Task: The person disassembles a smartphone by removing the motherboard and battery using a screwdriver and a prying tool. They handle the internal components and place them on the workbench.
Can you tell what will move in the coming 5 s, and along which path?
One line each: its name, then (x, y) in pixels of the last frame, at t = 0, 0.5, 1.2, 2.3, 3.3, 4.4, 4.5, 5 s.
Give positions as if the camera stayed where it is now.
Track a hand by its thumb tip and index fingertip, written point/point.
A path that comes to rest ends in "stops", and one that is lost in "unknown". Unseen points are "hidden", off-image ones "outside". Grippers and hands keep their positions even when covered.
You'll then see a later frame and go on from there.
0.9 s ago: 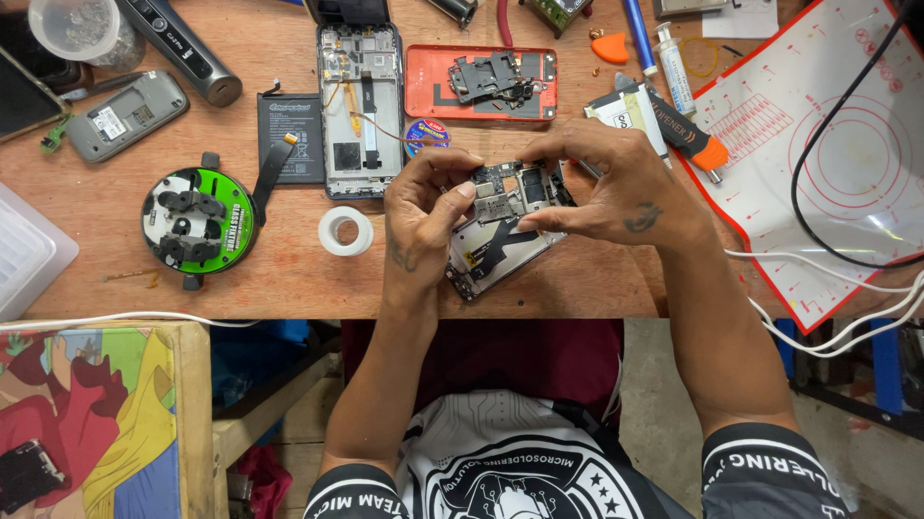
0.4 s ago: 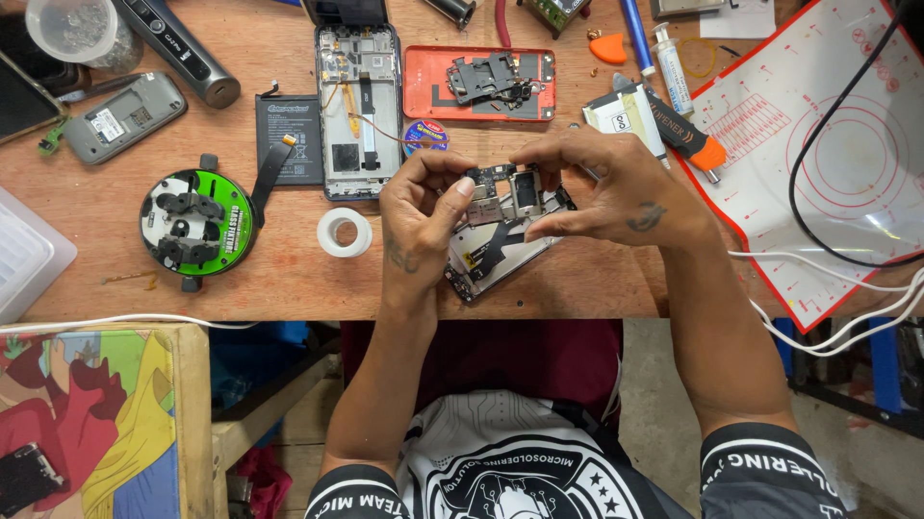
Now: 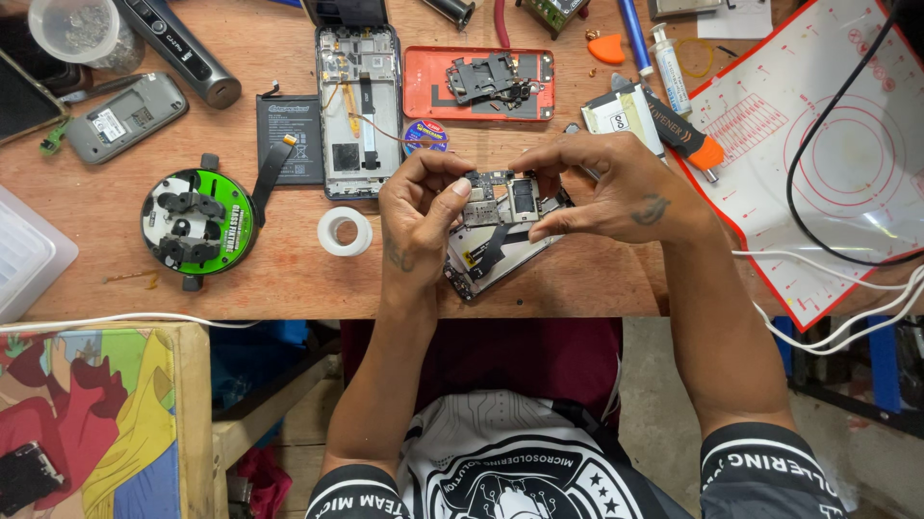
smartphone motherboard: (501, 199) (502, 200) (501, 201) (506, 203) (491, 166) (522, 163) (522, 161) (521, 176)
left hand: (464, 185)/(465, 169) (468, 188)/(467, 172) (468, 186)/(469, 172) (472, 183)/(473, 173) (457, 159)/(455, 146) (480, 176)/(480, 163) (475, 179)/(471, 167) (514, 297)/(481, 214)
right hand: (521, 243)/(496, 163) (517, 242)/(495, 160) (522, 248)/(502, 171) (532, 255)/(518, 173) (515, 184)/(524, 117) (499, 190)/(502, 121) (496, 194)/(503, 124) (480, 206)/(491, 116)

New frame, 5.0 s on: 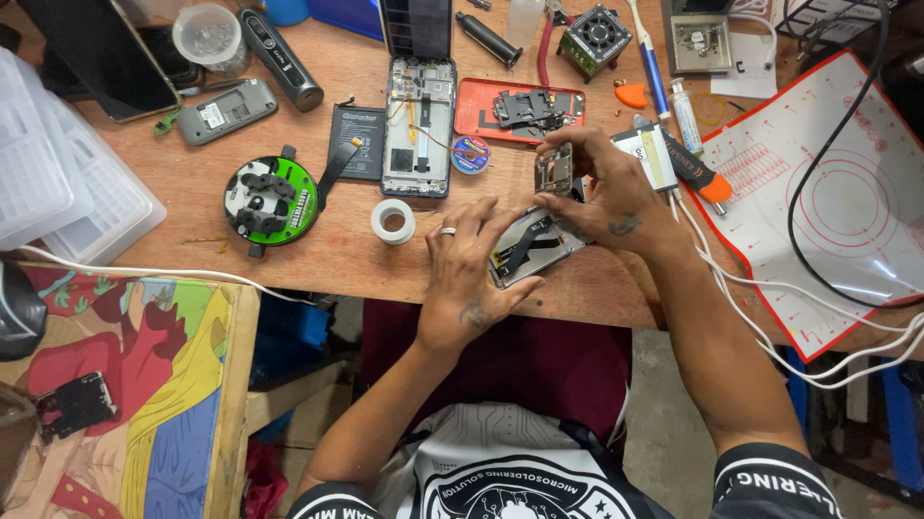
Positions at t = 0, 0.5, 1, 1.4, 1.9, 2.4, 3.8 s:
smartphone motherboard: (554, 170) (573, 170) (574, 168) (568, 179) (624, 155) (620, 222) (646, 111)
silver phone chassis with black flex cables: (537, 241) (540, 235) (535, 225) (534, 226) (534, 214) (532, 222) (584, 145)
left hand: (537, 287)/(516, 208) (532, 271)/(518, 214) (530, 255)/(515, 179) (524, 248)/(516, 182) (516, 239)/(505, 177) (502, 225)/(504, 196) (516, 253)/(500, 213)
right hand: (518, 194)/(534, 120) (539, 189)/(553, 118) (556, 186)/(561, 117) (563, 208)/(565, 138) (609, 184)/(641, 123) (605, 244)/(644, 205) (659, 122)/(681, 93)

